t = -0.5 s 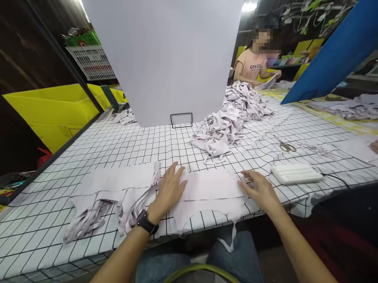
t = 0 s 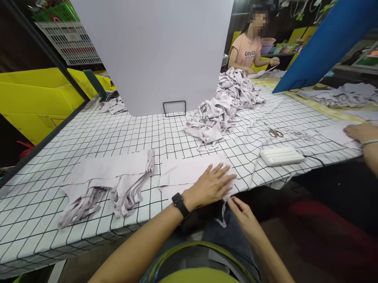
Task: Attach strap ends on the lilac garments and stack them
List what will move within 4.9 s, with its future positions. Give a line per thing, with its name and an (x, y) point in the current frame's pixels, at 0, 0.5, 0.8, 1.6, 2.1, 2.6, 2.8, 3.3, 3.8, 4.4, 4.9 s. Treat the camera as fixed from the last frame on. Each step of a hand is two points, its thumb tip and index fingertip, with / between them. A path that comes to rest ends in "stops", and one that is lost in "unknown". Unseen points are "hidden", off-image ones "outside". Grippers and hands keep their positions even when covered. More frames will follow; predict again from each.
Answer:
lilac strappy garment: (194, 176) (193, 176) (193, 177) (197, 177) (198, 176) (196, 170) (195, 167) (194, 168) (193, 169) (203, 177) (202, 179)
small orange-handled tool: hidden hidden hidden hidden (235, 226) (231, 200) (228, 193) (227, 187) (224, 187) hidden hidden
left hand: (230, 189)/(234, 176) (236, 195)/(235, 177) (234, 195)/(234, 176) (236, 195)/(239, 198) (226, 197)/(225, 205) (211, 181)/(213, 184) (213, 178)/(216, 181) (215, 176)/(217, 182) (215, 178)/(215, 184) (193, 179)/(197, 175) (173, 175)/(177, 170)
right hand: (227, 200)/(223, 204) (251, 244)/(254, 267) outside/(266, 279) (252, 219)/(248, 229) (222, 207)/(222, 213) (220, 181)/(223, 195) (218, 176)/(222, 190) (218, 172)/(222, 183) (216, 172)/(221, 184) (227, 178)/(231, 186) (203, 209)/(203, 212)

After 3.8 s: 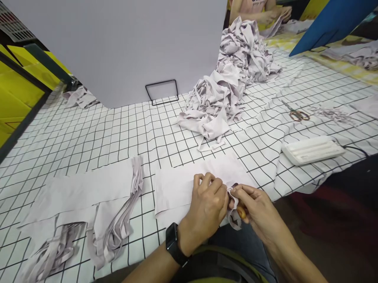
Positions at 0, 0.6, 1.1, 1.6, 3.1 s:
lilac strappy garment: (195, 181) (209, 190) (208, 196) (203, 208) (198, 206)
small orange-handled tool: (241, 211) hidden hidden (187, 278) hidden
left hand: (225, 192)/(226, 200) (195, 197)/(201, 191) (169, 192)/(173, 184) (190, 233)/(187, 210) (192, 250)/(194, 265)
right hand: (227, 189)/(235, 202) (242, 191)/(246, 197) (213, 240)/(213, 238) (181, 278)/(188, 280) (193, 259)/(193, 258)

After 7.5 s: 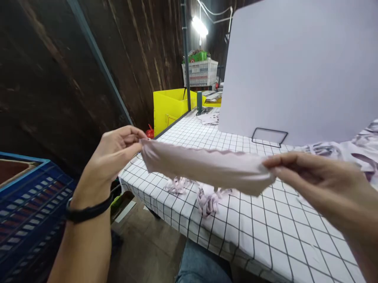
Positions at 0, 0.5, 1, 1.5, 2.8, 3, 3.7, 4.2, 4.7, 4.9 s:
lilac strappy garment: (207, 167) (200, 184) (207, 178) (210, 174) (200, 170) stops
lilac strappy garment: hidden hidden hidden hidden (325, 184) (314, 180) (360, 211) (363, 238) (320, 225) (342, 232)
left hand: (149, 144)/(149, 139) (171, 158)/(174, 155) (180, 154)/(185, 153) (192, 158)/(194, 159) (197, 194)/(191, 191) unknown
right hand: (267, 170)/(259, 165) (229, 173)/(227, 174) (231, 167)/(228, 169) (227, 180)/(225, 178) (261, 188)/(255, 182) (320, 183)/(309, 177) outside outside (329, 233)/(316, 224) (359, 233)/(341, 234)

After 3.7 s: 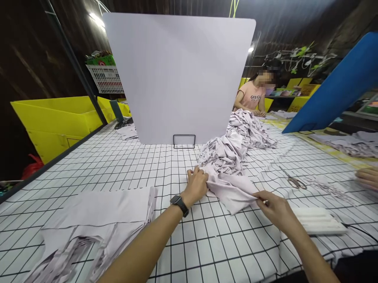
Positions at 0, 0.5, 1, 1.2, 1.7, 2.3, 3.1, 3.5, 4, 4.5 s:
lilac strappy garment: (232, 190) (229, 225) (207, 230) (216, 233) (227, 239) (230, 244) (208, 246) (228, 222) (232, 220) (243, 208)
left hand: (202, 183)/(208, 186) (207, 207)/(202, 212) (211, 193)/(203, 204) (207, 193)/(202, 200) (214, 212)/(211, 230) (231, 232)/(227, 229) (234, 195)/(236, 222) (230, 243)/(224, 236) (221, 241)/(228, 238) (182, 219)/(202, 216)
right hand: (256, 199)/(249, 199) (255, 210)/(254, 217) (221, 222)/(216, 215) (230, 216)/(226, 218) (241, 200)/(228, 205) (253, 201)/(240, 193) (224, 199)/(218, 184) (245, 185)/(239, 179) (245, 185)/(237, 179) (283, 180)/(273, 173)

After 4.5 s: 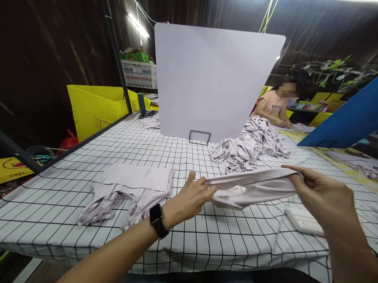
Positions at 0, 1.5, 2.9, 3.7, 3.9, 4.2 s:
lilac strappy garment: (251, 188) (230, 216) (232, 203) (246, 195) (250, 177) (247, 185)
left hand: (198, 193)/(214, 194) (218, 199)/(209, 201) (234, 173)/(223, 176) (243, 178)/(242, 180) (234, 203)/(227, 201) (220, 179)/(213, 190)
right hand: (288, 174)/(281, 169) (253, 217)/(245, 212) (241, 200)/(248, 183) (255, 164)/(260, 143) (269, 159)/(282, 136) (280, 158)/(271, 150)

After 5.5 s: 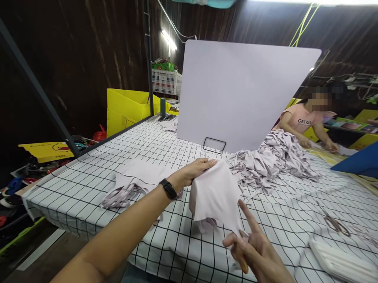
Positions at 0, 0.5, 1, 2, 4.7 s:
lilac strappy garment: (216, 197) (246, 232) (258, 242) (226, 236) outside
small orange-handled tool: (241, 260) (288, 239) (335, 218) hidden hidden
left hand: (223, 162)/(219, 168) (236, 180)/(229, 185) (233, 190)/(227, 192) (239, 195)/(234, 187) (196, 214)/(195, 204)

